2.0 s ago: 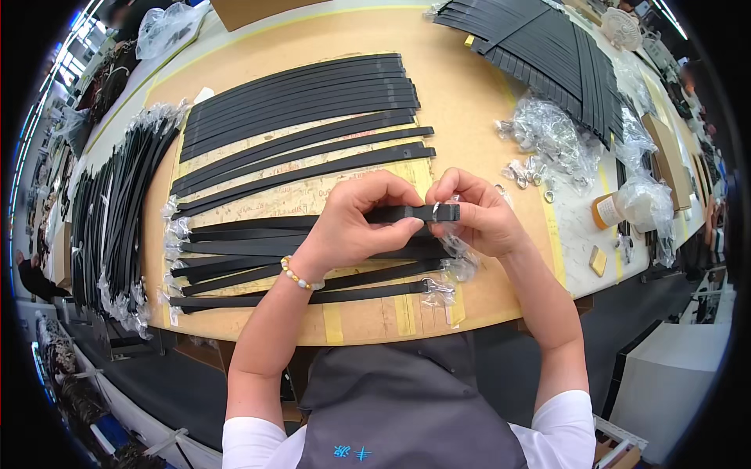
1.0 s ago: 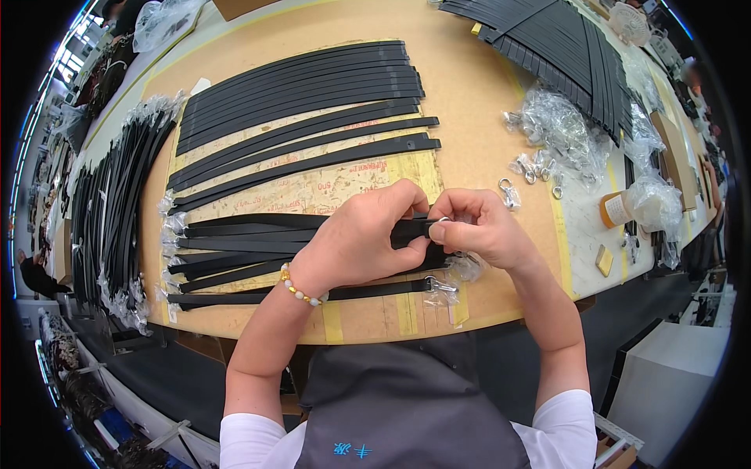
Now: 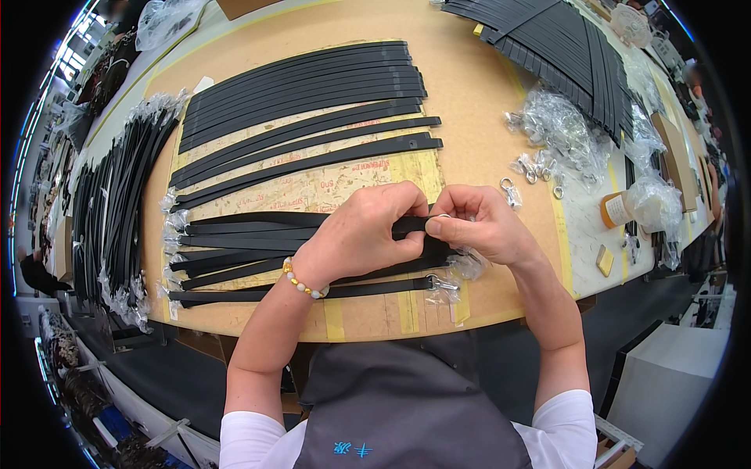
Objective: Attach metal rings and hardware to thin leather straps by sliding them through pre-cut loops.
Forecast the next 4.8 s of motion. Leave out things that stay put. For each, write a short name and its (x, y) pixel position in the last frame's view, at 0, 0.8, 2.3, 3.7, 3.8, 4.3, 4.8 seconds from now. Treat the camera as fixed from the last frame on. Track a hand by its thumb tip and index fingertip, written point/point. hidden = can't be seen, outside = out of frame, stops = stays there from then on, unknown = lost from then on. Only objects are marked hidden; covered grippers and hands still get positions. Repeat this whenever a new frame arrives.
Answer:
metal ring clasp: (445, 217) (445, 219) (449, 219) (469, 205) (469, 205) (469, 205) hidden
black leather strap: (307, 164) (307, 164) (307, 164) (307, 164) (307, 164) (305, 173) (306, 201)
metal ring clasp: (512, 192) (512, 192) (512, 192) (500, 190) (496, 186) (474, 163) (464, 174)
left hand: (418, 232)/(417, 212) (415, 236)/(420, 220) (406, 232)/(416, 216) (417, 207)/(421, 195) (403, 181)/(405, 169) (406, 159)/(396, 151) (409, 179)/(413, 170)
right hand: (430, 223)/(434, 225) (433, 227)/(436, 232) (439, 226)/(432, 245) (505, 192)/(515, 184) (496, 191)/(504, 180) (476, 165)/(468, 159) (473, 170)/(461, 159)

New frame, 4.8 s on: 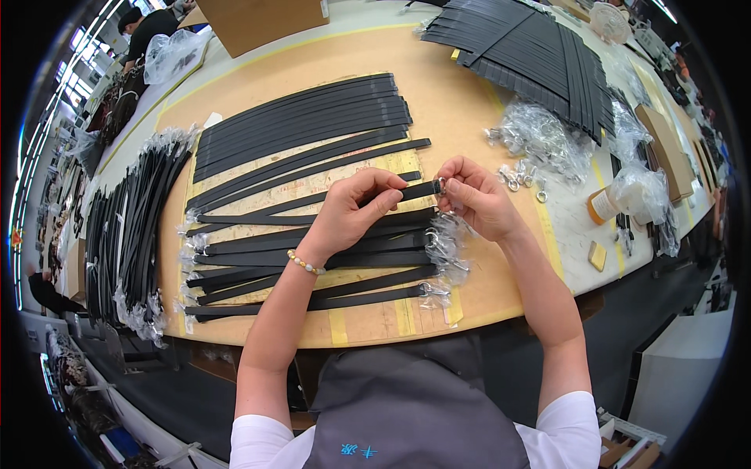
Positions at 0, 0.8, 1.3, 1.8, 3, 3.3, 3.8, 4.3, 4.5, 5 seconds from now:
metal ring clasp: (441, 185) (435, 206) (420, 218) (424, 229) (427, 226) (428, 226) (431, 230) (430, 231) (430, 228) (449, 217)
left hand: (396, 195)/(400, 187) (400, 208)/(406, 202) (409, 231)/(411, 213) (406, 238)/(413, 222) unknown
right hand: (451, 182)/(441, 174) (442, 195)/(435, 193) (438, 208)/(424, 201) (428, 234)/(418, 224) (416, 229)/(421, 235) (416, 232)/(421, 237) (414, 236)/(417, 239) (417, 238)/(419, 243) (410, 239)/(408, 243) (464, 185)/(468, 177)

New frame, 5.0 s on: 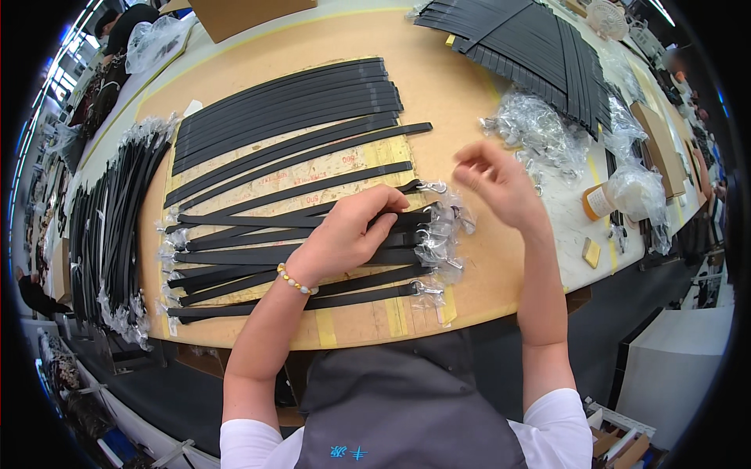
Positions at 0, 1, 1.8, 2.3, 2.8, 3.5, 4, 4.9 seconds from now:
black leather strap: (305, 222) (279, 231) stops
black leather strap: (293, 191) (295, 205) (291, 218) stops
metal ring clasp: hidden (442, 172) (414, 213) (426, 223) (420, 215) stops
left hand: (392, 219)/(401, 208) (389, 192)/(388, 172) (397, 223)/(396, 207) (408, 241)/(408, 227) (400, 234)/(397, 213) (399, 233)/(398, 214) (399, 236)/(400, 216) (393, 235)/(394, 219)
right hand: (460, 178)/(463, 169) (455, 168)/(448, 160) (439, 208)/(429, 195) (417, 233)/(411, 228) (412, 222)/(415, 224) (409, 223)/(416, 227) (407, 227)/(415, 231) (423, 218)/(424, 230)

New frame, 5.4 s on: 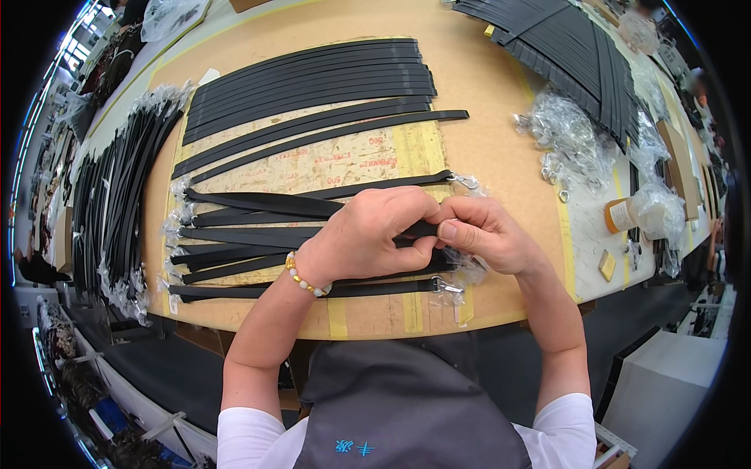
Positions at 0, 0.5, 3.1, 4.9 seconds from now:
bundle of black straps with clasps: (291, 243) (291, 243) (264, 281) (35, 211)
left hand: (427, 237)/(431, 225) (410, 241)/(435, 214) (322, 291)/(292, 228) (73, 261)/(59, 250)
right hand: (441, 228)/(441, 244) (432, 230)/(427, 237) (375, 282)/(359, 222) unknown

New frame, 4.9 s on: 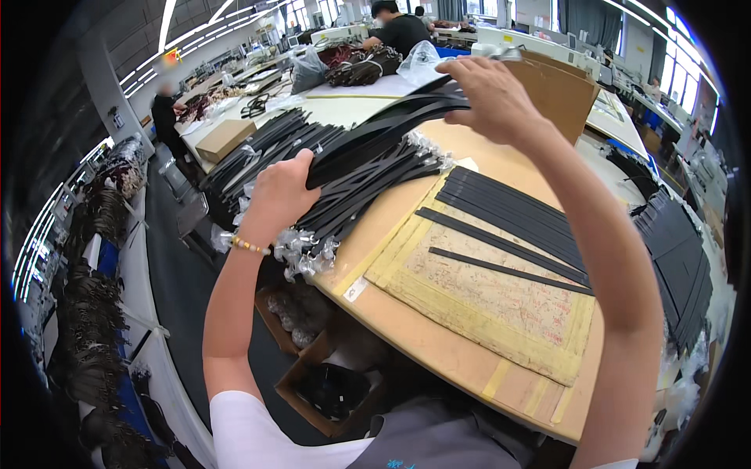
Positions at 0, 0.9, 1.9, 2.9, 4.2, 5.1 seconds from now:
bundle of black straps with clasps: (373, 131) (353, 185) (355, 180) (349, 189) stops
row of flat black straps: (516, 217) (516, 217) (516, 217) (516, 217) (535, 252) (507, 286)
black leather strap: (509, 270) (509, 270) (509, 270) (509, 270) (560, 312) (545, 320)
left hand: (312, 186)/(307, 164) (340, 226)/(339, 212) (346, 220)/(347, 219) (476, 220)/(474, 197) (541, 239)/(531, 214) (520, 279)/(519, 244)
right hand: (447, 102)/(445, 67) (505, 346)/(506, 342) (504, 347)/(505, 342) (502, 345)/(502, 344) (585, 330)/(605, 316) (626, 339)/(639, 335)

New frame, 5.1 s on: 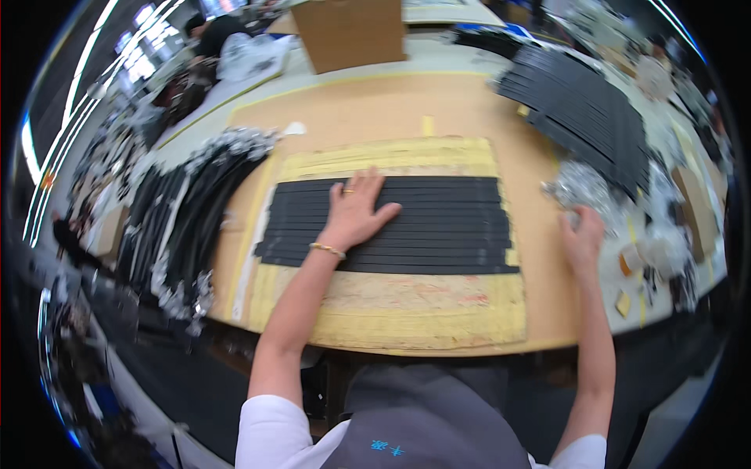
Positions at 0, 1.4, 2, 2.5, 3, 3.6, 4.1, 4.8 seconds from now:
row of flat black straps: (387, 223) (394, 198) stops
black leather strap: (387, 270) (387, 270) (411, 256) (415, 234) (423, 221) (415, 232) (413, 239) (409, 241)
metal ring clasp: hidden (540, 262) (513, 279) (503, 236) (480, 252) (485, 268) stops
handful of wrapped metal clasps: (577, 205) (555, 231) stops
left hand: (397, 209)/(381, 175) (438, 253)/(442, 230) (476, 257)/(469, 250) (471, 247)/(470, 233) (466, 262)/(468, 247) (468, 277)/(475, 264) (467, 277)/(467, 261) (465, 276)/(466, 263)
right hand: (565, 218)/(579, 209) (551, 260)/(553, 246) (524, 272)/(520, 262) (512, 235)/(505, 227) (496, 249)/(491, 240) (480, 270)/(475, 269) (476, 266)/(475, 270) (473, 269)/(473, 273)

